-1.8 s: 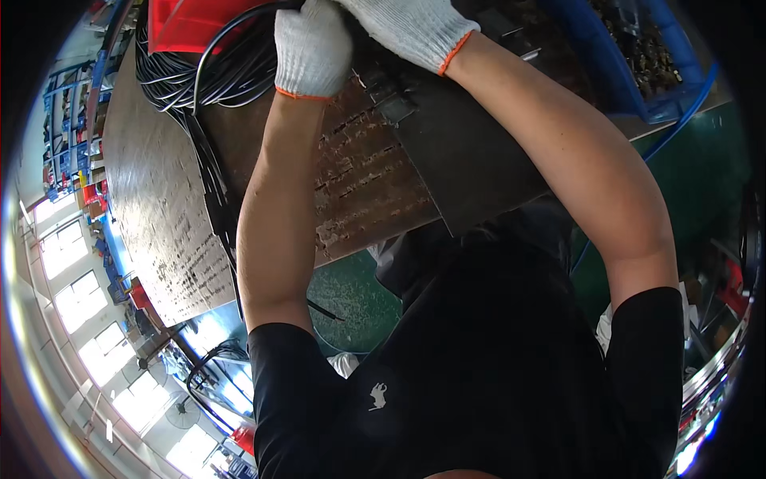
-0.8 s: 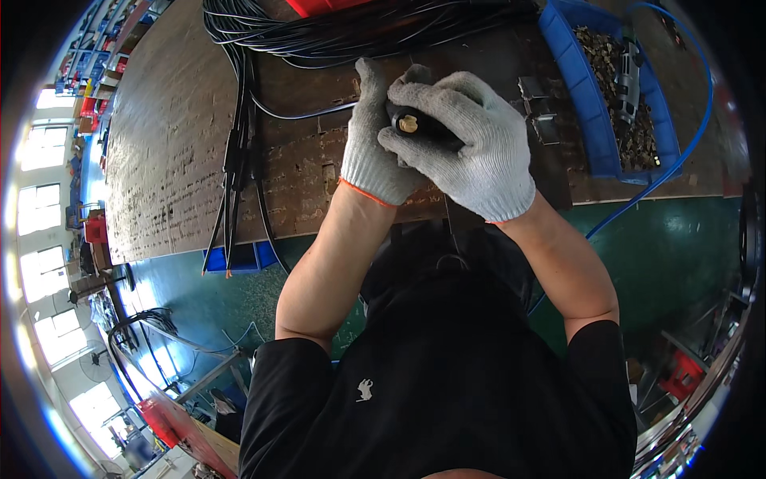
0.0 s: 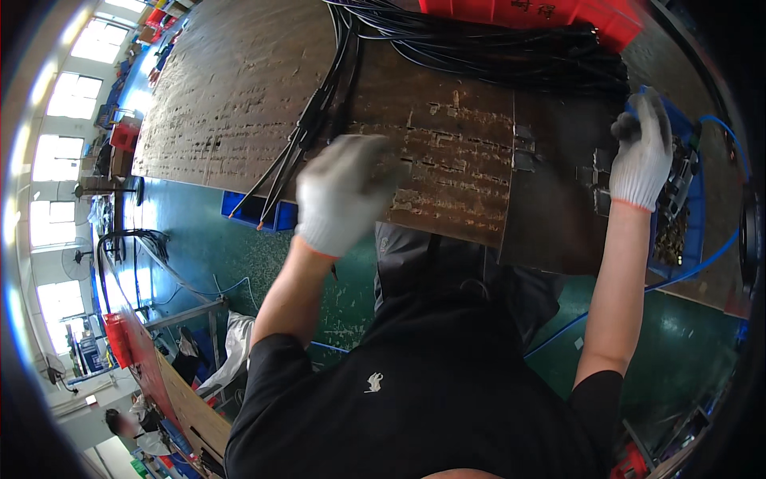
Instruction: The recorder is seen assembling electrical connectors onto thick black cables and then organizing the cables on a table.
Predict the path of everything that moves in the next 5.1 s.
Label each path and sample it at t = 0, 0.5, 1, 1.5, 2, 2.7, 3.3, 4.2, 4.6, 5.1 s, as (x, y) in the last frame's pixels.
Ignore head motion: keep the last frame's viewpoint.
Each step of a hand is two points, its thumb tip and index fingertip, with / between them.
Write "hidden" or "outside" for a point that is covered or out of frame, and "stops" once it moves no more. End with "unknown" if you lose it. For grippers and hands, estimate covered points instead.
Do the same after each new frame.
thick black cable: hidden (304, 101) (444, 128) (428, 85) (417, 92) (407, 98) (405, 103) stops
brass terminal: hidden hidden hidden hidden hidden hidden (672, 148) (551, 129) (552, 130) (551, 137)
left hand: (397, 167)/(386, 143) (289, 142)/(284, 134) (426, 93)/(426, 106) (484, 159)/(509, 148) (499, 144)/(509, 130) (497, 146)/(504, 131) (499, 145)/(516, 126) (490, 139)/(532, 117) (485, 137)/(527, 116) (484, 146)/(532, 128)
right hand: (643, 100)/(639, 90) (533, 155)/(523, 144) (483, 199)/(490, 191) (518, 185)/(534, 183) (667, 154)/(658, 126) (659, 146)/(649, 128) (672, 154)/(665, 138) (569, 129)/(550, 120) (571, 130)/(551, 123) (566, 136)/(551, 129)

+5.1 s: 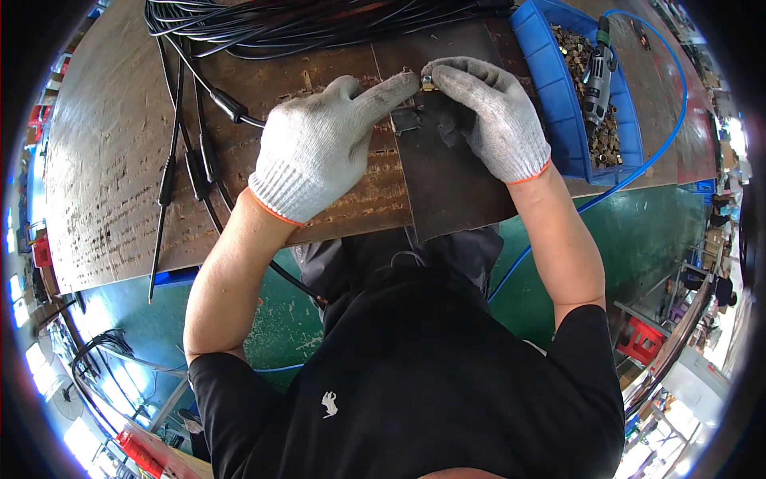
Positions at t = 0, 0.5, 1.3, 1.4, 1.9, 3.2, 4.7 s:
pneumatic screwdriver: (598, 75) (598, 75) (598, 75) (598, 75) (605, 80) (395, 87) (412, 98)
brass terminal: (427, 81) (409, 89) (394, 101) (390, 89) (410, 98) (403, 99) (396, 95)
left hand: (351, 121)/(401, 79) (365, 108)/(372, 87) (370, 110)/(369, 97) (370, 110)/(369, 99) (372, 109)/(373, 93) (370, 110)/(371, 96) (366, 105)/(363, 91)
right hand: (446, 73)/(425, 71) (420, 83)/(408, 85) (405, 94)/(404, 82) (401, 96)/(401, 83) (601, 68)/(628, 67) outside outside

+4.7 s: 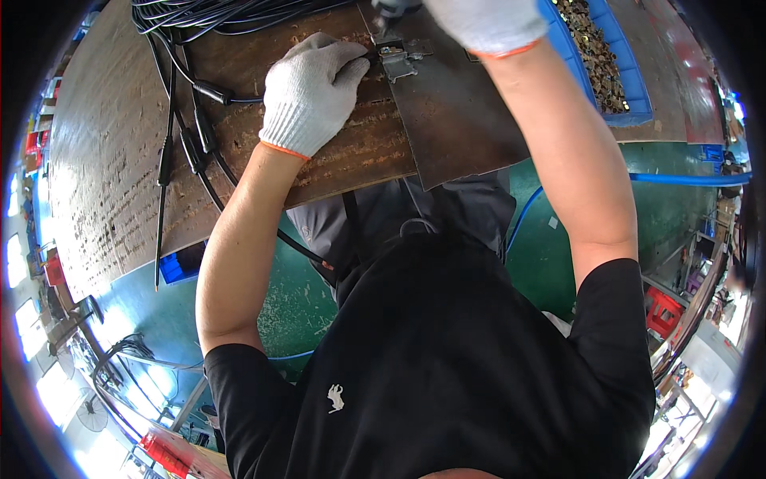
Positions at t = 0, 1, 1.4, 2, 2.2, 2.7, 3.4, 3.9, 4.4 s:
pneumatic screwdriver: (393, 10) (601, 29) stops
thick black cable: (244, 101) (214, 85) (215, 66) outside (334, 2) (341, 23) (212, 34) (201, 47) outside
brass terminal: (390, 50) (400, 35) (404, 37) outside outside (383, 2) (360, 35) (376, 50) hidden
left hand: (360, 63)/(357, 51) (355, 57)/(347, 40) (365, 59)/(362, 36) (236, 40)/(231, 8) (277, 45)/(266, 10) (320, 66)/(306, 17) (322, 92)/(309, 43) (338, 81)/(336, 35) outside
right hand: outside outside (420, 23)/(397, 26) outside outside (405, 22)/outside (382, 46)/(373, 18) (396, 46)/(390, 30) outside

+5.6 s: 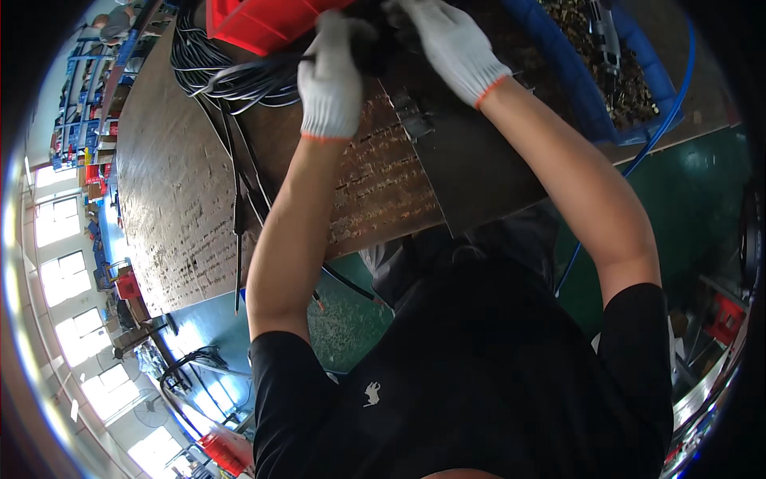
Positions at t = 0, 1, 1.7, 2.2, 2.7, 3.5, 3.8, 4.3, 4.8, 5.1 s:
thick black cable: (245, 69) (263, 140) (375, 39) hidden hidden hidden hidden hidden hidden hidden
thick black cable: (238, 254) (238, 254) (238, 254) (242, 236) (361, 180) (286, 194) stops
brass terminal: hidden hidden hidden hidden hidden hidden hidden hidden outside (458, 73)
black connector housing: (373, 50) (362, 141) hidden hidden hidden hidden hidden hidden hidden hidden
left hand: (321, 21)/(355, 39) (297, 96)/(363, 75) (312, 158)/(313, 144) (246, 246)/(225, 228) (338, 151)/(321, 134) (389, 169)/(396, 142) (392, 154)/(393, 133) (393, 152)/(392, 129) (393, 144)/(403, 112) (384, 145)/(396, 110)
right hand: outside/(373, 11) (337, 176)/(323, 127) outside (387, 117)/(377, 110) (393, 214)/(383, 197) (471, 119)/(469, 114) outside outside outside (472, 71)/(450, 53)

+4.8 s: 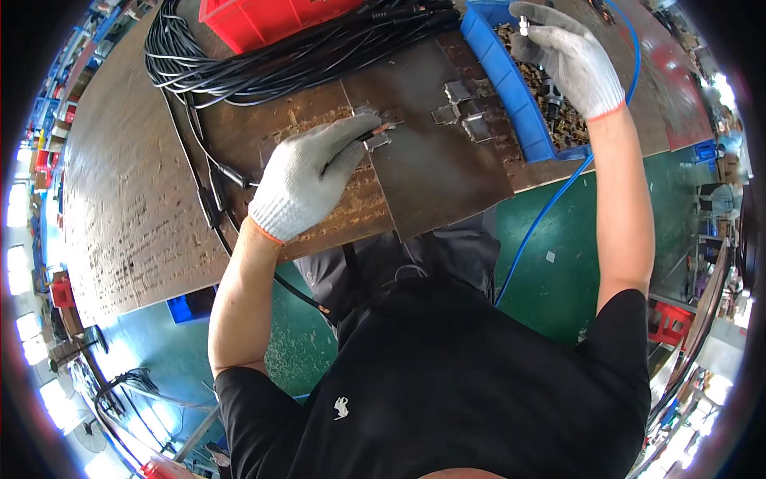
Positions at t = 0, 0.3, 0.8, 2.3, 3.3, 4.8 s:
pneumatic screwdriver: (554, 92) (554, 92) (554, 92) (554, 92) (558, 51) (322, 127)
brass terminal: (523, 25) (424, 92) (387, 100) (362, 124) (376, 120) (372, 123)
left hand: (355, 149)/(368, 122) (347, 149)/(362, 119) (338, 141)/(351, 107) (345, 137)/(346, 128) (349, 136)/(348, 122) (349, 135)/(348, 120)
right hand: (533, 31)/(513, 16) (437, 91)/(420, 74) (407, 94)/(382, 92) (369, 118)/(366, 109) (550, 60)/(561, 60) (332, 75)/(292, 39)

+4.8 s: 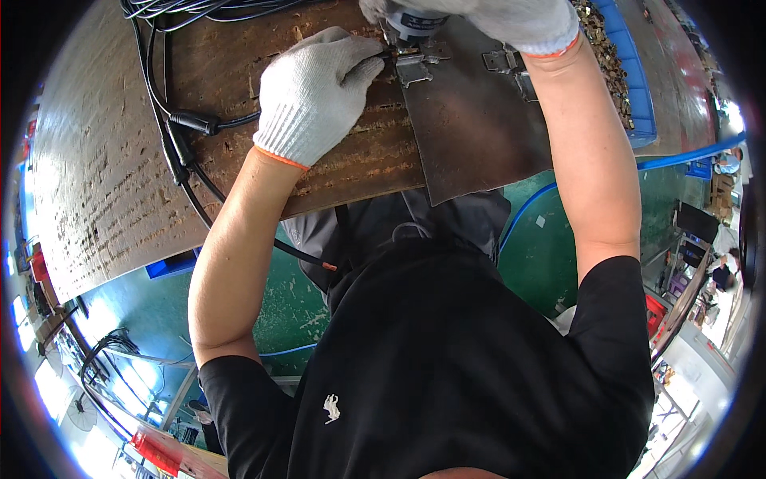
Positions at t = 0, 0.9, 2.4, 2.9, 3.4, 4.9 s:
pneumatic screwdriver: (416, 22) (429, 20) (619, 48) stops
thick black cable: (237, 121) (239, 117) (221, 110) (354, 60) (401, 49) (242, 64)
brass terminal: (408, 51) (407, 46) (442, 58) (502, 38) (502, 47) (460, 95)
left hand: (376, 61)/(375, 44) (375, 57)/(372, 42) (397, 82)/(398, 55) (230, 93)/(230, 41) (296, 90)/(307, 37) (382, 133)/(388, 69)
right hand: outside outside (461, 47)/(434, 43) (521, 26)/(491, 20) (515, 62)/(505, 18) (475, 115)/(476, 85)

